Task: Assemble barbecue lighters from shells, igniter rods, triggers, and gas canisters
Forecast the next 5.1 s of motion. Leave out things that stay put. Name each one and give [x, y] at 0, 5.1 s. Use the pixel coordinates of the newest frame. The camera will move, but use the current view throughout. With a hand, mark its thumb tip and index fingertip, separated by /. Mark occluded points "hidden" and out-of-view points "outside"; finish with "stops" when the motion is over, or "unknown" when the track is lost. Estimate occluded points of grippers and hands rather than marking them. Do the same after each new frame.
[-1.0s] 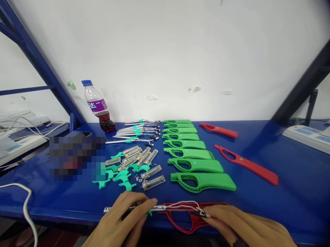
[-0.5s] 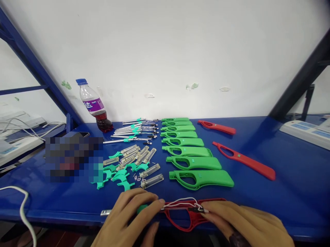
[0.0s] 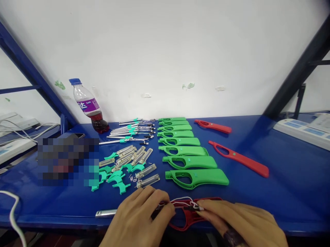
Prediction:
red lighter shell half: [192, 215] [198, 204]
teal plastic trigger: [122, 186] [184, 212]
left hand: [165, 207]/[173, 212] [153, 214]/[178, 204]

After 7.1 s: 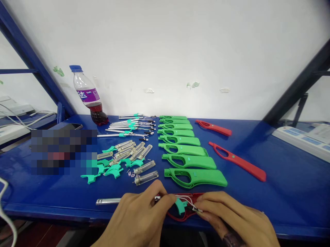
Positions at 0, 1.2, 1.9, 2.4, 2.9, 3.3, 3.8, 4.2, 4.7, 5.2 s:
metal igniter rod with wires: [145, 200] [148, 196] [147, 198] [147, 196] [146, 196] [146, 196] [147, 195] [142, 194] [141, 195] [139, 196]
purple-handled screwdriver: [230, 239] [231, 238] [230, 238] [227, 238] [225, 228] [224, 228] [225, 238] [226, 241] [225, 244] [220, 230]
left hand: [153, 206]/[175, 199] [154, 200]/[177, 196] [160, 198]/[179, 196] [157, 199]/[176, 199] [158, 197]/[173, 200] [156, 200]/[174, 201] [156, 201]/[178, 198] [175, 210]/[178, 204] [174, 210]/[178, 201] [174, 209]/[180, 205]
right hand: [205, 212]/[195, 208] [204, 211]/[196, 205] [207, 213]/[195, 208] [209, 219]/[192, 211] [207, 209]/[193, 209] [202, 208]/[191, 208] [202, 212]/[191, 208] [204, 217]/[189, 206] [204, 214]/[191, 205] [203, 208]/[189, 206]

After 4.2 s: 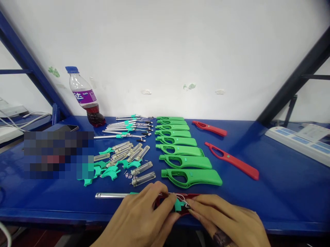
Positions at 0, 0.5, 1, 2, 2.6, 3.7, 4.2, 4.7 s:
red lighter shell half: [190, 198] [190, 199] [190, 197] [192, 197] [197, 200] stops
metal igniter rod with wires: [139, 195] [139, 196] [137, 197] [137, 198] [136, 197] [157, 195] [141, 198] [140, 199]
purple-handled screwdriver: [221, 238] [221, 241] [216, 227] [215, 232] [255, 225] hidden hidden hidden
left hand: [172, 210]/[176, 204] [171, 210]/[175, 201] [171, 209]/[177, 205] [172, 208]/[176, 201] [173, 205]/[178, 200] [152, 194]/[162, 201] [165, 198]/[171, 201] [162, 195]/[168, 203]
right hand: [200, 215]/[186, 206] [200, 212]/[188, 205] [199, 207]/[186, 205] [200, 211]/[187, 204] [217, 197]/[208, 191] [232, 160]/[234, 161] [231, 161]/[233, 162] [231, 165]/[233, 163]

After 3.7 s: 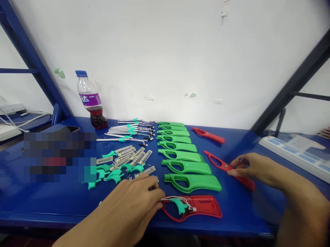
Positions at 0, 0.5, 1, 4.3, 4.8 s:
metal igniter rod with wires: [160, 200] [144, 203] stops
clear gas canister: hidden hidden hidden [163, 174] [175, 164]
left hand: [155, 199]/[165, 205] [168, 203]/[173, 205] [164, 200]/[171, 207] [156, 175]/[156, 173] [142, 171]/[143, 172]

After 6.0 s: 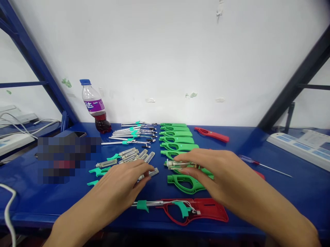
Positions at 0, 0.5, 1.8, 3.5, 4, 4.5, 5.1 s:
red lighter shell half: [202, 209] [202, 209] [202, 209] [198, 207] [194, 215] [195, 212] [199, 210]
metal igniter rod with wires: [147, 204] [147, 204] [147, 204] [158, 203] [157, 202] [156, 201] [140, 196]
clear gas canister: [180, 165] [178, 166] [160, 172] [218, 201] [212, 214] [214, 218] [214, 213]
left hand: [148, 173]/[154, 176] [153, 167]/[156, 171] [153, 164]/[148, 156] [157, 209]/[169, 203] [147, 198]/[155, 212] [150, 202]/[161, 201] [180, 194]/[186, 203]
right hand: [181, 167]/[173, 163] [177, 170]/[170, 164] [176, 177]/[165, 180] [204, 204]/[201, 202] [202, 202]/[194, 210] [199, 211]/[194, 210] [199, 197]/[193, 206]

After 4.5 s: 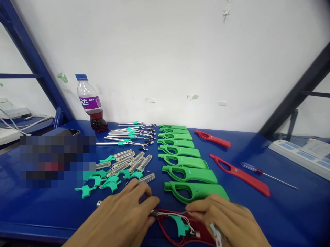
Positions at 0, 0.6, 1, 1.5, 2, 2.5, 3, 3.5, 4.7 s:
red lighter shell half: [195, 228] [200, 225] [193, 229] [200, 222] [201, 226] stops
metal igniter rod with wires: [152, 213] [133, 206] [131, 209] stops
clear gas canister: [217, 235] [217, 230] [215, 227] [217, 229] [200, 204] [199, 207] [199, 208] [198, 211] [196, 212]
left hand: [145, 211]/[157, 211] [179, 204]/[185, 214] [177, 200]/[184, 210] [174, 195]/[187, 197] [178, 197]/[189, 202] [181, 199]/[192, 204] [181, 201]/[192, 207] [179, 203]/[190, 212] [173, 204]/[189, 210]
right hand: [200, 226]/[194, 223] [200, 209]/[193, 220] [193, 214]/[196, 222] [197, 231]/[205, 226] [206, 205]/[198, 210] [204, 207]/[195, 211] [201, 209]/[193, 210] [199, 211]/[192, 209] [197, 213]/[190, 209]

